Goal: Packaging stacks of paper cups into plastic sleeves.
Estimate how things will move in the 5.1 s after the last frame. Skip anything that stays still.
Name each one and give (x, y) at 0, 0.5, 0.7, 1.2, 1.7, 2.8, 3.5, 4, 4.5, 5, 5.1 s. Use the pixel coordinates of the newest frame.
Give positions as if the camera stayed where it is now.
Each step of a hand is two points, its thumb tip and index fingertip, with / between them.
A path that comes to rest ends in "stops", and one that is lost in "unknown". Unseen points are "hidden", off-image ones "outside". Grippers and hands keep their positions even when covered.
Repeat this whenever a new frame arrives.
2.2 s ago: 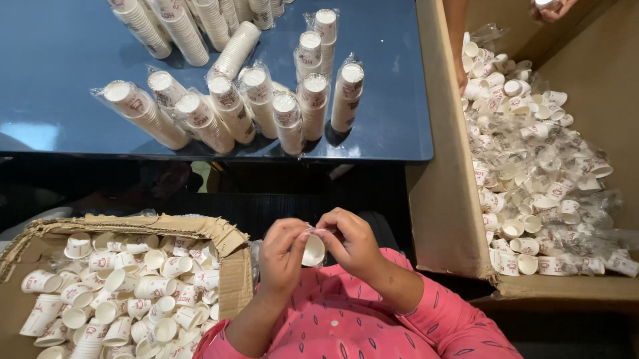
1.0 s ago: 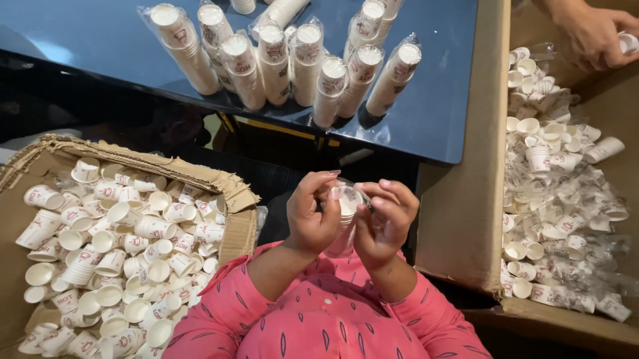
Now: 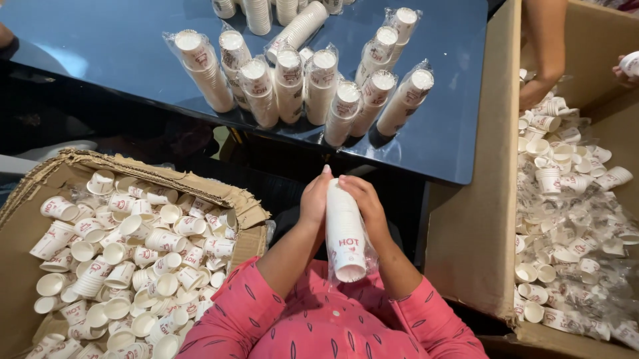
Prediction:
sleeved stack of paper cups: (345, 231) (370, 137) (367, 131) (373, 119) (377, 109) stops
sleeved stack of paper cups: (341, 114) (340, 120) (341, 116) (344, 106) (338, 116) (439, 94) stops
sleeved stack of paper cups: (371, 103) (371, 103) (379, 95) (388, 85) (358, 90) hidden hidden hidden hidden hidden hidden
sleeved stack of paper cups: (321, 86) (321, 86) (330, 85) (335, 72) (315, 84) hidden hidden hidden hidden hidden hidden
stack of white paper cups: hidden hidden hidden hidden hidden (556, 239) (548, 246) (537, 243) (544, 230) (550, 236) (549, 227)
left hand: (325, 169)/(335, 180) (340, 148)/(308, 119) (339, 142)/(313, 116) (339, 141)/(322, 112) (338, 157)/(309, 132) (561, 256)/(565, 224) (547, 262)/(563, 221) (545, 254)/(544, 228) (553, 245)/(540, 234) (555, 256)/(536, 239) (558, 244)/(538, 232)
right hand: (343, 205)/(342, 184) (351, 158)/(373, 144) (344, 152)/(368, 140) (346, 141)/(374, 129) (386, 235)/(398, 208) (507, 245)/(505, 242) (552, 252)/(546, 227) (454, 253)/(446, 245) (555, 265)/(541, 240) (550, 256)/(568, 212) (551, 247)/(553, 214)

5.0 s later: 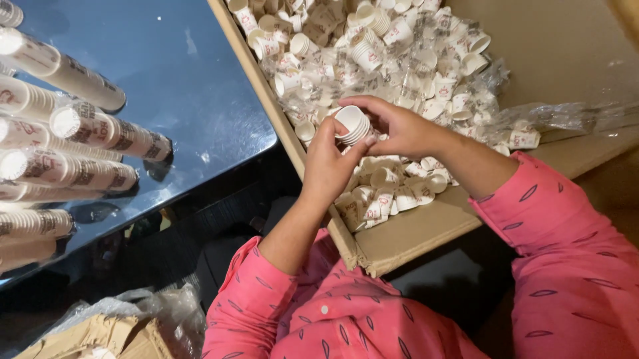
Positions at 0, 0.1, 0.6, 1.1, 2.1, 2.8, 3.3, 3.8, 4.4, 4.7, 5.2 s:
stack of white paper cups: (350, 127) (340, 121) (342, 123) (352, 126) (369, 132) (378, 150) (356, 123) (357, 118) (342, 112) (346, 116) (351, 119)
white paper cup: hidden hidden hidden hidden (408, 140) (386, 141) hidden hidden hidden hidden hidden
white paper cup: hidden hidden hidden hidden hidden hidden hidden (362, 86) (345, 91) hidden hidden
left hand: (369, 140)/(345, 137) (359, 130)/(337, 133) (362, 129)/(341, 122) (372, 135)/(333, 101) (367, 158)/(349, 109) (362, 164)/(382, 119) (365, 148)/(343, 93) (354, 145)/(343, 89) (358, 134)/(318, 88) (361, 138)/(321, 93) (364, 135)/(324, 98)
right hand: (361, 147)/(343, 92) (365, 131)/(348, 94) (352, 151)/(348, 149) (363, 141)/(353, 139) (413, 130)/(395, 123) (371, 139)/(362, 102) (364, 146)/(354, 129) (366, 90)/(366, 92) (378, 80)/(368, 75) (352, 148)/(348, 144) (378, 97)/(372, 90)

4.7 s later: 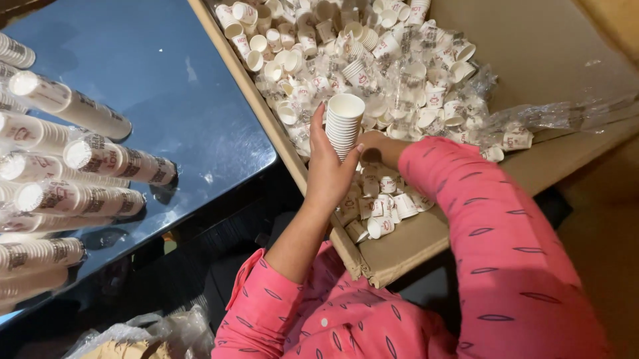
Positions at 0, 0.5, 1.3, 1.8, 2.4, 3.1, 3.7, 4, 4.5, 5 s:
stack of white paper cups: (343, 127) (348, 130) (368, 139) (367, 140) (354, 131) (357, 133) (348, 125) (348, 123) (354, 127) (364, 127)
white paper cup: hidden (370, 98) (375, 119) hidden hidden hidden hidden hidden hidden hidden
white paper cup: hidden hidden hidden (380, 103) (358, 114) hidden hidden hidden hidden hidden
white paper cup: hidden hidden hidden hidden hidden hidden hidden hidden (383, 123) (376, 99)
left hand: (360, 147)/(317, 106) (362, 144)/(321, 110) (375, 163)/(355, 110) (371, 167)/(356, 124) (366, 157)/(343, 118) (364, 159)/(345, 118) (354, 154)/(329, 117) (357, 151)/(332, 112) (363, 157)/(342, 116) (369, 163)/(351, 121)
right hand: (352, 156)/(348, 153) (374, 106)/(368, 100) (392, 193)/(389, 187) (394, 110)/(383, 99) (390, 186)/(362, 188) (406, 39)/(403, 44) (359, 142)/(346, 131) (385, 138)/(380, 124) (389, 121)/(383, 115) (394, 107)/(388, 92)

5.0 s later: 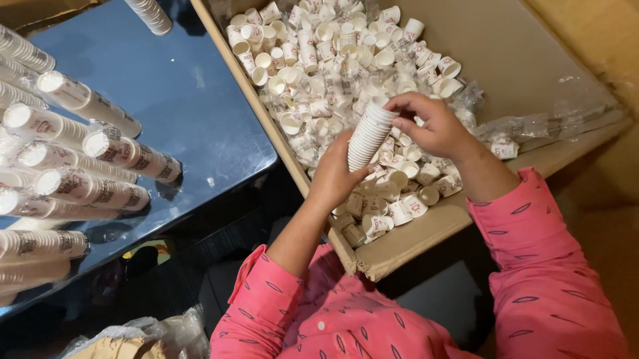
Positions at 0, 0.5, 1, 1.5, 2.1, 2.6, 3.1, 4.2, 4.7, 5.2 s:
stack of white paper cups: (368, 138) (355, 138) (441, 57) (446, 48) (343, 79) (184, 176) (170, 222) (131, 286) (160, 300) outside
clear plastic sleeve: hidden hidden (399, 142) (415, 124) (261, 237) (194, 304) (145, 338) outside outside outside
left hand: (374, 172)/(357, 133) (374, 172)/(338, 123) (352, 149)/(353, 146) (374, 117)/(375, 104) (241, 253)/(222, 251) (201, 317)/(185, 312) (185, 357)/(174, 350) (141, 356)/(73, 339) (167, 343)/(165, 295) outside/(124, 313)
right hand: (397, 120)/(391, 106) (363, 160)/(363, 83) (455, 51)/(492, 20) (458, 45)/(499, 23) (365, 68)/(356, 25) (182, 178)/(185, 90) (176, 241)/(176, 140) (176, 307)/(145, 213) (195, 319)/(137, 247) (192, 358)/(127, 347)

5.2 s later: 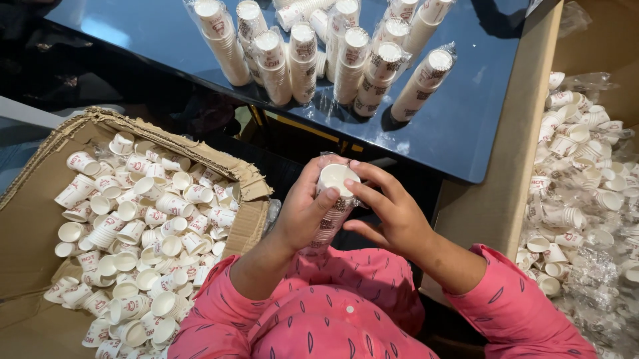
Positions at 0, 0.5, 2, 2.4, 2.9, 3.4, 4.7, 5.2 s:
stack of white paper cups: (332, 204) (351, 194) (354, 213) (359, 205) (364, 201) (370, 199) (389, 225) (380, 242)
clear plastic sleeve: (327, 219) (351, 198) (354, 209) (359, 203) (368, 200) (370, 197) (391, 222) (380, 240)
left hand: (334, 191)/(343, 163) (335, 183)/(353, 182) (355, 170)/(357, 139) (368, 178)/(361, 141) (377, 225)/(364, 147) (381, 229)/(371, 155) (395, 213)/(407, 205) (399, 229)/(397, 210)
right hand: (344, 231)/(348, 184) (362, 203)/(361, 193) (378, 178)/(386, 142) (398, 167)/(400, 157) (394, 213)/(386, 198) (392, 217)/(393, 206) (391, 260)/(403, 235) (418, 236)/(417, 223)

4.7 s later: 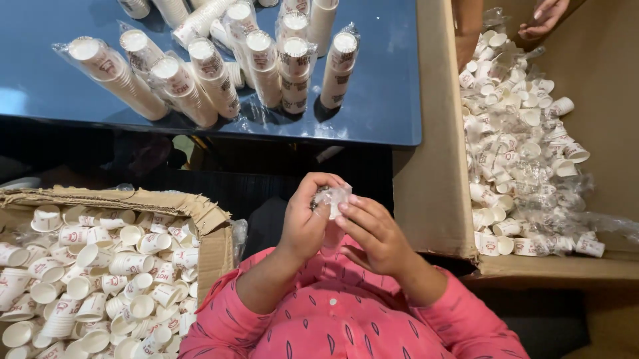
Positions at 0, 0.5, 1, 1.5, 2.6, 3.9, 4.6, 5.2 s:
stack of white paper cups: (330, 209) (326, 230) (330, 208) (248, 117) (205, 88) stops
clear plastic sleeve: (332, 206) (326, 228) (330, 208) (248, 117) (205, 88) stops
short stack of paper cups: hidden hidden hidden hidden hidden (468, 186) (478, 188) (481, 181)
left hand: (328, 199)/(336, 188) (333, 215)/(326, 196) (299, 191)/(299, 169) (259, 131)/(225, 123) (401, 170)/(394, 159) (469, 188)/(466, 174) (480, 207)/(480, 169) (473, 201)/(485, 153)
right hand: (339, 245)/(339, 219) (349, 217)/(348, 203) (353, 147)/(342, 162) (320, 160)/(310, 159) (530, 183)/(522, 179) (430, 208)/(430, 192) (472, 193)/(473, 189) (530, 167)/(520, 158)

